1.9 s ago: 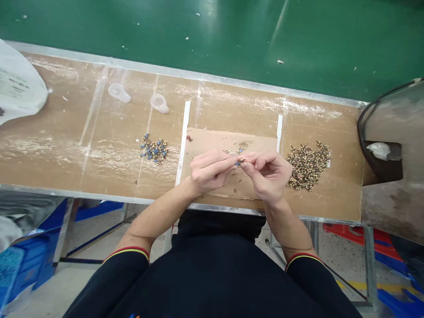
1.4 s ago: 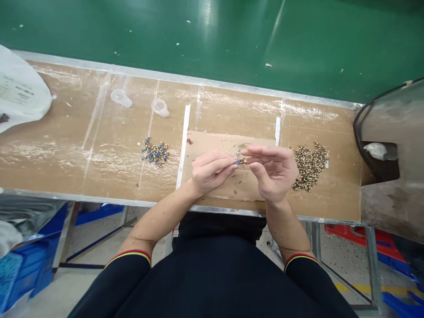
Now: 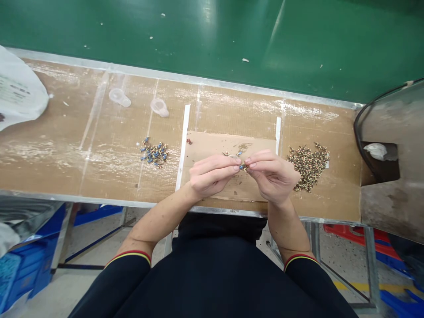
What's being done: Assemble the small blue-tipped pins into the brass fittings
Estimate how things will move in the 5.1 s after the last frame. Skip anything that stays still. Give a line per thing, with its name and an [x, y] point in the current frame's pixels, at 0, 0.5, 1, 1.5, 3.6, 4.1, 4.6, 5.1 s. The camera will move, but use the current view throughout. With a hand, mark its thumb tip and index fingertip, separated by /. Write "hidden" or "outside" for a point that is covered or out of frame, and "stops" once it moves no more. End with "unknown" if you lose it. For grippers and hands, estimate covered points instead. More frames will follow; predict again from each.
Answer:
blue-tipped pin: hidden hidden hidden hidden [214, 171] [214, 171] [219, 159] [227, 140]
left hand: [238, 170]/[240, 172] [243, 171]/[244, 167] [241, 171]/[242, 169] [240, 172]/[241, 171] [130, 166]/[129, 164] [209, 172]/[215, 170] [202, 162]/[210, 161] [230, 143]/[221, 141]
right hand: [245, 167]/[245, 169] [243, 168]/[248, 163] [242, 167]/[240, 168] [239, 169]/[238, 171] [300, 205]/[295, 195] [282, 138]/[274, 134] [254, 145]/[245, 147] [238, 169]/[237, 166]

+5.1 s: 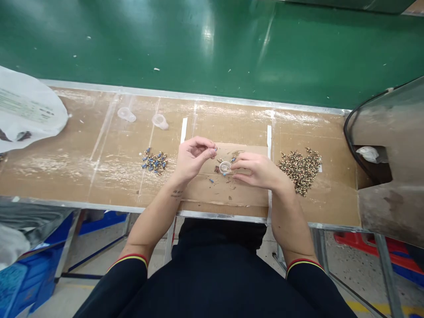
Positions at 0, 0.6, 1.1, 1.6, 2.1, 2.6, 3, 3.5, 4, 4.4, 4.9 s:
blue-tipped pin: [216, 148] [211, 145] [210, 144] [211, 145] [212, 146] [214, 148] [222, 156] [222, 156] [215, 153] [211, 150] [211, 150]
left hand: [218, 150]/[212, 148] [211, 147]/[212, 145] [211, 146]/[209, 143] [211, 147]/[211, 144] [214, 148]/[210, 145] [216, 150]/[213, 147] [222, 156]/[221, 154] [223, 157]/[222, 155] [217, 154]/[215, 153] [212, 153]/[207, 148] [211, 153]/[206, 149]
right hand: [230, 174]/[230, 172] [227, 174]/[227, 175] [227, 173]/[227, 166] [220, 165]/[222, 168] [220, 163]/[224, 168] [237, 156]/[236, 160] [240, 155]/[240, 158] [237, 155]/[237, 159] [232, 167]/[230, 168] [315, 132]/[308, 135] [290, 152]/[291, 148]

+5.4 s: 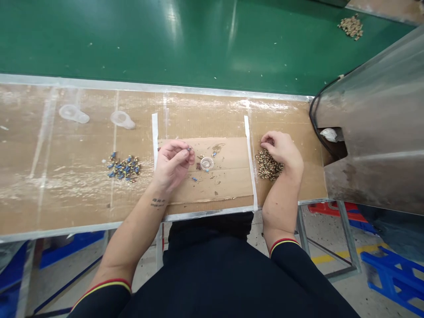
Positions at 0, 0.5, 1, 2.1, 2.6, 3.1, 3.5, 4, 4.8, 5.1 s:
blue-tipped pin: [189, 149] [195, 155] [199, 156] [206, 161] [208, 164] [203, 157] [208, 161] [206, 163] hidden hidden
small brass fitting: hidden [229, 150] [220, 159] [210, 160] [211, 163] [207, 154] [212, 160] [209, 162] hidden hidden
left hand: [191, 153]/[185, 149] [196, 156]/[194, 153] [196, 159]/[202, 153] [208, 162]/[204, 162] [206, 166]/[207, 169] [205, 159]/[201, 155] [211, 164]/[210, 161] [210, 163]/[210, 164] [191, 179]/[197, 180] [186, 166]/[190, 169]
right hand: [263, 144]/[261, 144] [223, 155]/[230, 155] [218, 164]/[223, 155] [208, 163]/[217, 160] [210, 165]/[221, 167] [211, 161]/[208, 153] [211, 161]/[207, 161] [208, 164]/[203, 165] [214, 168]/[212, 164] [210, 169]/[209, 167]

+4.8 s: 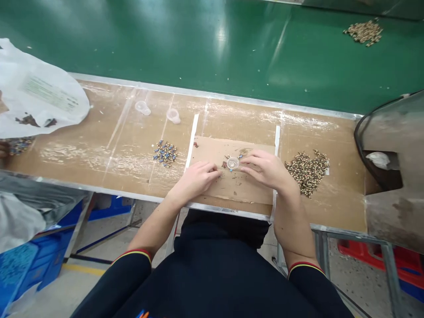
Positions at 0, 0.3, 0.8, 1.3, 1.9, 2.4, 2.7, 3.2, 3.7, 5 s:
blue-tipped pin: hidden hidden [222, 148] [235, 160] [237, 162] [236, 161] [236, 161] [230, 160] [221, 152] [234, 160]
thin wooden toothpick: hidden hidden [235, 162] [245, 160] [246, 159] [245, 161] [251, 159] hidden hidden hidden
left hand: [215, 174]/[221, 177] [215, 161]/[218, 164] [223, 148]/[221, 148] [236, 164]/[237, 160] [234, 163]/[236, 166] [234, 163]/[236, 166] [233, 163]/[235, 166] [229, 164]/[229, 163] [227, 156]/[218, 154] [234, 160]/[233, 161]
right hand: [239, 168]/[237, 165] [235, 168]/[234, 167] [237, 162]/[236, 166] [254, 158]/[252, 162] [254, 157]/[251, 161] [252, 158]/[250, 162] [263, 156]/[259, 159] [234, 168]/[229, 167] [305, 157]/[303, 154] [239, 160]/[242, 159]

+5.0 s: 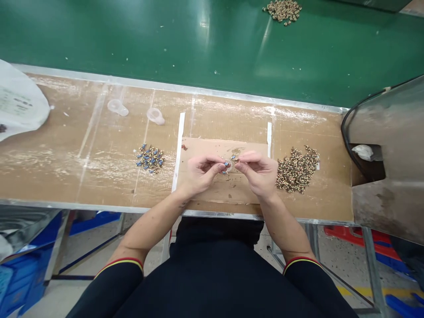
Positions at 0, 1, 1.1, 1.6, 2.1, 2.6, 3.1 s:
small brass fitting: [237, 161] [230, 167] [230, 167] [229, 166] [232, 164] [232, 166] [231, 168]
right hand: [233, 165]/[236, 164] [226, 169]/[227, 171] [226, 170]/[227, 172] [227, 170]/[228, 167] [233, 165]/[226, 163] [229, 167]/[227, 169] [229, 169]/[226, 170]

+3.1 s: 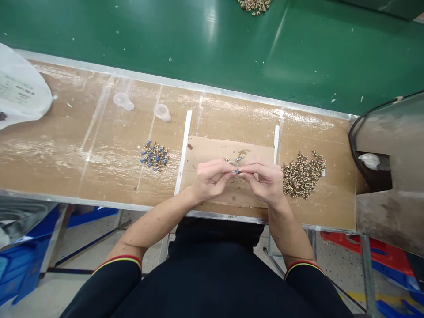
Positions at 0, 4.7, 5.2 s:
right hand: [237, 172]/[233, 173] [189, 190]/[204, 187] [193, 185]/[204, 187]

